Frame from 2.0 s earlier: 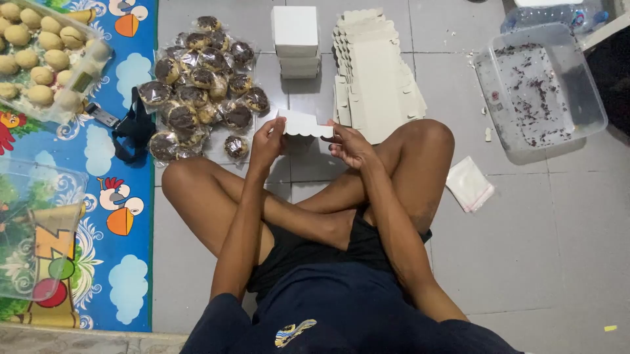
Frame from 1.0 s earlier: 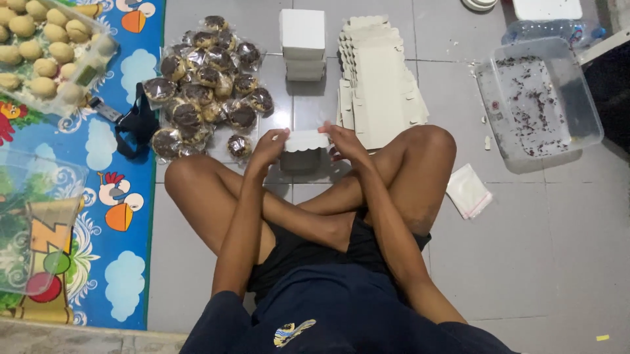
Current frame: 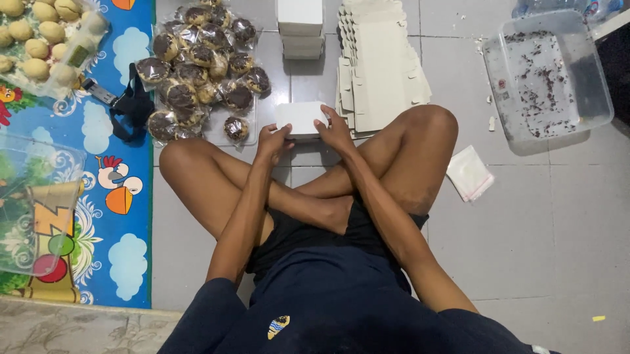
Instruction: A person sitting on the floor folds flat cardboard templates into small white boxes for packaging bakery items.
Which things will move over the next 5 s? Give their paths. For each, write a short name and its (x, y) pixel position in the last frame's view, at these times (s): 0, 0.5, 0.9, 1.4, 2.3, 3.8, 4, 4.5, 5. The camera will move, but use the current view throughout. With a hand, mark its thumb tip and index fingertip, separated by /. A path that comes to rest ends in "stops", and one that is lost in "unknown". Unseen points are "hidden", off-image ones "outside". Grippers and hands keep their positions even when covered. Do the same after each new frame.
plastic-wrapped chocolate-topped bun: (237, 97) (237, 97) (237, 97) (239, 97) (301, 138) hidden hidden hidden hidden
left hand: (288, 124)/(277, 127) (274, 116)/(272, 122) (280, 117)/(289, 108) (285, 123)/(287, 122) (277, 115)/(281, 109) (282, 120)/(277, 129) (293, 136)/(281, 141) (284, 139)/(278, 143) (287, 135)/(281, 136)
right hand: (316, 119)/(322, 106) (325, 106)/(334, 97) (261, 85)/(243, 75) (241, 113)/(247, 99) (304, 144)/(311, 153) (318, 126)/(320, 113) (318, 128)/(328, 113) (312, 136)/(328, 118) (311, 135)/(328, 114)

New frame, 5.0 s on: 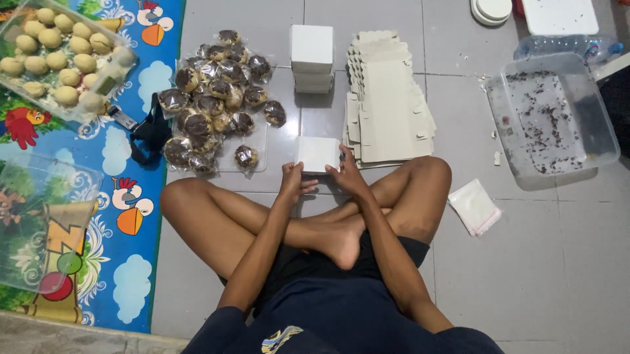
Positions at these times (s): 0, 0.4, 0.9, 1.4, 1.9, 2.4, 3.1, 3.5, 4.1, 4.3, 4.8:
white cardboard box with scalloped lid: (318, 154) (313, 154) (313, 151) (307, 135) (299, 38) (300, 21) (300, 40) stops
left hand: (301, 163)/(295, 164) (300, 165)/(295, 155) (298, 162)/(297, 154) (297, 148)/(286, 137) (288, 145)/(285, 141) (293, 146)/(290, 140) (293, 149)/(291, 146) (297, 153)/(298, 150) (302, 156)/(300, 150) (302, 157)/(299, 150) (314, 165)/(313, 154)
right hand: (324, 165)/(341, 144) (324, 157)/(330, 145) (322, 159)/(330, 144) (323, 150)/(333, 140) (332, 57)/(343, 45) (328, 33)/(339, 30) (360, 129)/(374, 117) (347, 147)/(369, 130) (361, 143)/(368, 136) (376, 138)/(374, 136) (383, 142)/(382, 137)

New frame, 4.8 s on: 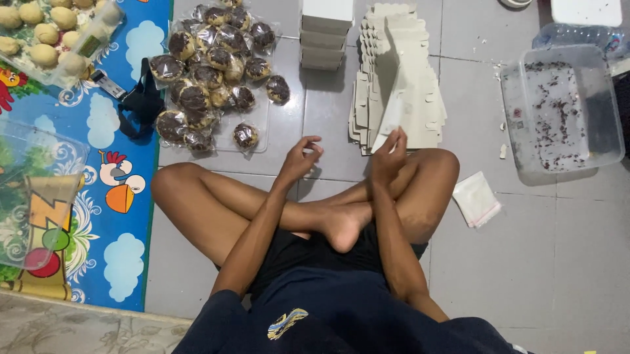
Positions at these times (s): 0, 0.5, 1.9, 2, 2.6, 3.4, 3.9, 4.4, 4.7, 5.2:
flat cardboard box template: (402, 88) (345, 113) (322, 137) (320, 140) (319, 138) (323, 144) (325, 144) (321, 145) stops
stack of flat cardboard templates: (396, 81) (396, 81) (396, 81) (396, 81) (396, 81) (396, 81) (396, 81) (396, 81) (396, 81) (401, 95)
left hand: (321, 151)/(320, 139) (319, 153)/(319, 144) (313, 189)/(298, 193) (310, 188)/(299, 191) (301, 180)/(290, 190) (304, 191)/(295, 193) (301, 188)/(293, 194) (294, 194)/(291, 196) stops
right hand: (397, 132)/(396, 126) (323, 150)/(327, 128) (325, 163)/(325, 157) (325, 159)/(328, 154) (341, 148)/(342, 141) (349, 94)/(338, 107) (419, 122)/(425, 113) (318, 119)/(329, 90) (334, 87)/(334, 90) (368, 87)/(360, 74)

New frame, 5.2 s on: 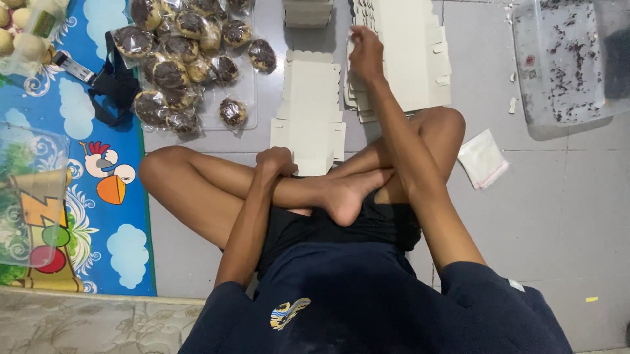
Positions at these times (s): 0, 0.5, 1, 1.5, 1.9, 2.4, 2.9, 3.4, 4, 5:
flat cardboard box template: (309, 114) (311, 113) (311, 113) (316, 105) (318, 97) (308, 85) stops
left hand: (288, 170)/(286, 169) (289, 169)/(285, 169) (297, 164)/(288, 172) (294, 150)/(285, 161) (320, 160)/(301, 144) (318, 143)/(318, 119) (318, 163)/(317, 138) (316, 153)/(313, 138) (318, 135)/(317, 127) (322, 135)/(323, 127)
right hand: (362, 42)/(351, 28) (337, 61)/(338, 61) (357, 70)/(352, 62) (342, 135)/(354, 118) (339, 132)/(342, 108) (337, 125)/(341, 97) (324, 134)/(329, 136) (324, 131)/(329, 133) stops

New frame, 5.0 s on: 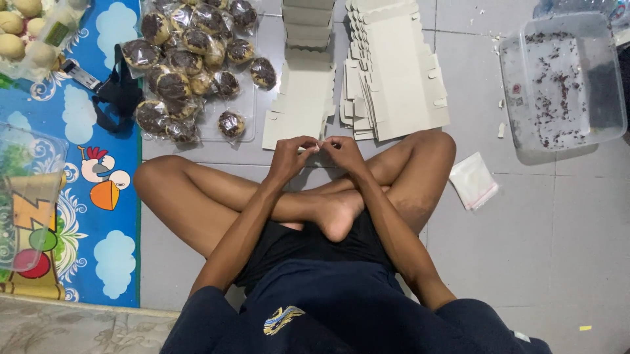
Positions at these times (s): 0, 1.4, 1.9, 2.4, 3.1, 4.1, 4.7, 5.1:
flat cardboard box template: (302, 103) (306, 105) (301, 111) (301, 112) (310, 110) (316, 103) stops
left hand: (317, 149)/(318, 142) (310, 149)/(313, 145) (308, 148)/(316, 139) (314, 156)/(319, 141) (295, 149)/(282, 143) (301, 142)/(300, 147) (304, 145)/(305, 149) (306, 146)/(302, 147)
right hand: (320, 142)/(321, 148) (315, 152)/(315, 151) (314, 154)/(317, 156) (312, 158)/(321, 160) (315, 148)/(316, 141) (308, 148)/(307, 140) (310, 148)/(308, 136) (311, 145)/(309, 136)

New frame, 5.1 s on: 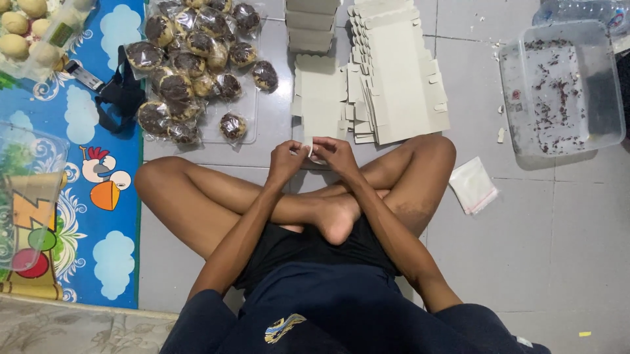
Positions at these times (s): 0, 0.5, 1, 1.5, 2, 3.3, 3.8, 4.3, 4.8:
flat cardboard box template: (321, 106) (321, 104) (321, 99) (322, 110) (323, 110) (321, 108) (322, 113) (322, 115) (319, 119)
left hand: (307, 148)/(304, 149) (310, 147)/(306, 148) (308, 144)/(307, 147) (300, 150)/(297, 152) (307, 158)/(305, 158) (308, 154)/(303, 157) (309, 161)/(307, 163) (305, 162)/(303, 164) (305, 164)/(299, 166)
right hand: (313, 147)/(311, 138) (312, 150)/(312, 140) (311, 144)/(314, 138) (309, 158)/(307, 145) (314, 158)/(310, 144) (313, 152)/(312, 147) (314, 156)/(312, 150) (310, 162)/(310, 154) (309, 165)/(306, 157)

